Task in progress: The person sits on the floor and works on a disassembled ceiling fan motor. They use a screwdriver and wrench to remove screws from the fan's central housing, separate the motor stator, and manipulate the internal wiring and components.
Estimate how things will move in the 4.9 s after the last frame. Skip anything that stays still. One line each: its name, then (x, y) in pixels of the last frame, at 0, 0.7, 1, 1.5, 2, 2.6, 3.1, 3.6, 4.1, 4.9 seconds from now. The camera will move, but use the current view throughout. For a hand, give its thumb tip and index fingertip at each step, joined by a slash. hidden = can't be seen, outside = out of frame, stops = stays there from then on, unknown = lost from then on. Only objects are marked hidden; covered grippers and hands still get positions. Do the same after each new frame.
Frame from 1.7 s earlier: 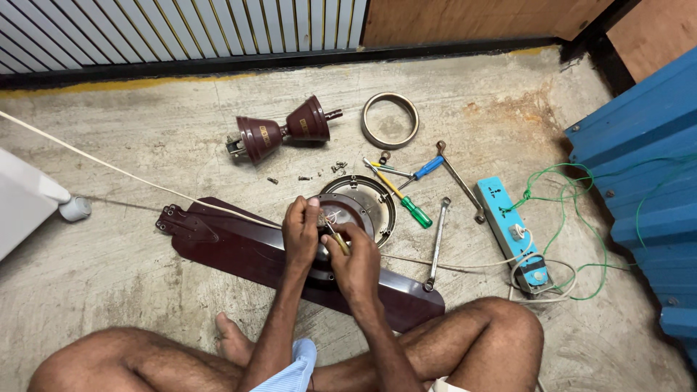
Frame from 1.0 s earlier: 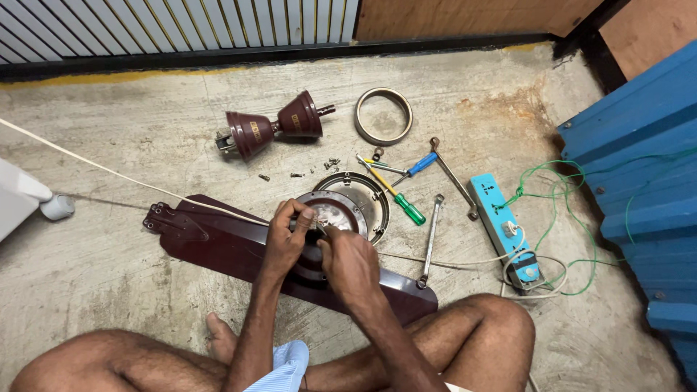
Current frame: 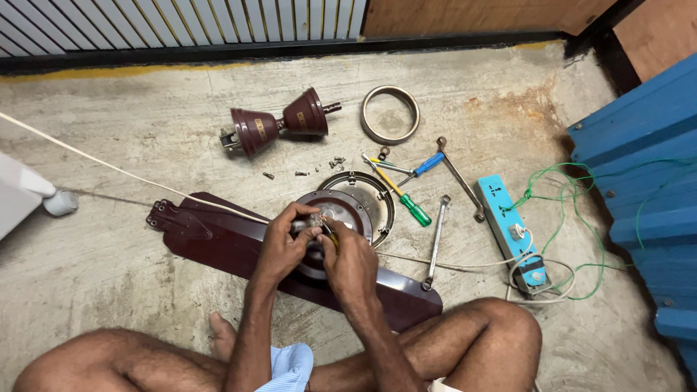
maroon fan motor housing: (331, 229) (331, 229) (331, 229) (331, 229) (331, 229) (331, 229) (328, 229) (335, 209) (322, 203) (315, 205)
small yellow-handled screwdriver: (331, 235) (331, 244) (326, 232) (330, 238) (334, 244) hidden hidden hidden (346, 225) (316, 234)
capacitor with wired terminal block: (310, 222) (312, 222) (309, 220) (313, 223) (309, 222) (312, 221) (309, 222) (304, 215) (298, 208) (297, 211)
left hand: (321, 230)/(320, 215) (313, 220)/(314, 216) (311, 221)/(312, 213) (313, 224)/(316, 216) (315, 228)/(318, 215) (312, 227)/(318, 217) (280, 196)/(310, 217) (256, 179)/(286, 192) (272, 179)/(299, 200) (303, 219)/(309, 206)
right hand: (322, 237)/(329, 220) (318, 241)/(323, 224) (320, 237)/(321, 224) (325, 236)/(329, 218) (322, 245)/(340, 214) (332, 218)/(325, 219) (333, 226)/(320, 246) (369, 246)/(349, 266) (323, 220)/(327, 216) (311, 242)/(313, 224)

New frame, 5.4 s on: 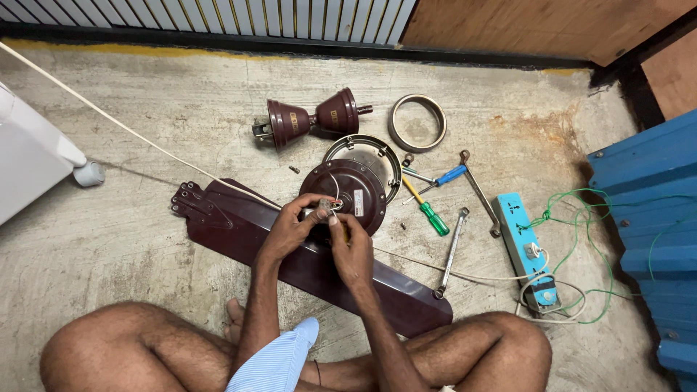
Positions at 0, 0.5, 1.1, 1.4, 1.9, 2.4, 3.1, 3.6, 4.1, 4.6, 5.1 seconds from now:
small yellow-handled screwdriver: hidden hidden hidden hidden hidden (341, 264) (357, 218) (361, 221) (345, 236) (349, 228) (350, 224)
left hand: (326, 210)/(332, 202) (323, 196)/(334, 201) (318, 193)/(331, 201) (318, 202)/(330, 200) (323, 208)/(333, 201) (324, 204)/(332, 200) (325, 197)/(326, 194) (329, 209)/(333, 199) (329, 216)/(329, 200) (326, 207)/(330, 194) (326, 202)/(330, 192)
right hand: (333, 218)/(332, 218) (335, 202)/(327, 227) (333, 208)/(319, 223) (340, 223)/(326, 235) (335, 220)/(322, 228) (342, 229)/(325, 236) (342, 215)/(345, 208) (341, 215)/(348, 214) (335, 236)/(341, 220) (338, 226)/(342, 213) (339, 222)/(345, 212)

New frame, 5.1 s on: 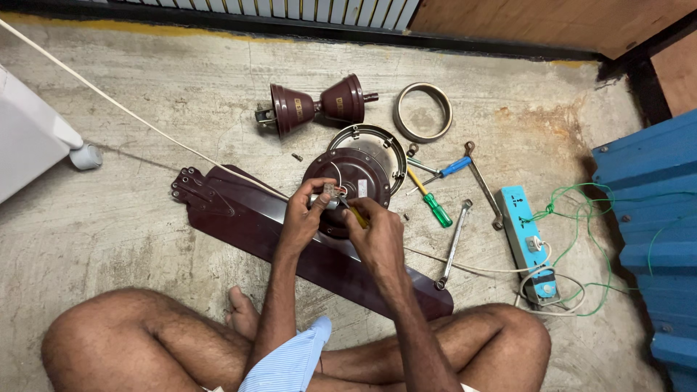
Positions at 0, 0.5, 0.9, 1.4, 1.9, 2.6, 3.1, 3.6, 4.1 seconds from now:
small yellow-handled screwdriver: (356, 216) (354, 212) (339, 219) hidden hidden hidden hidden hidden hidden
capacitor with wired terminal block: (328, 195) (330, 199) (330, 202) (330, 209) (335, 204) (333, 206) (332, 208) stops
left hand: (333, 194)/(336, 183) (335, 199)/(337, 187) (328, 189)/(327, 192) (329, 183)/(331, 193) (328, 185)/(334, 189) (328, 183)/(338, 191) (328, 184)/(341, 192) stops
right hand: (346, 213)/(352, 204) (345, 213)/(350, 203) (332, 213)/(342, 206) (340, 208)/(336, 219) (339, 211)/(336, 218) (341, 210)/(340, 219) (338, 216)/(337, 222) (325, 227)/(339, 225) (349, 222)/(344, 224)

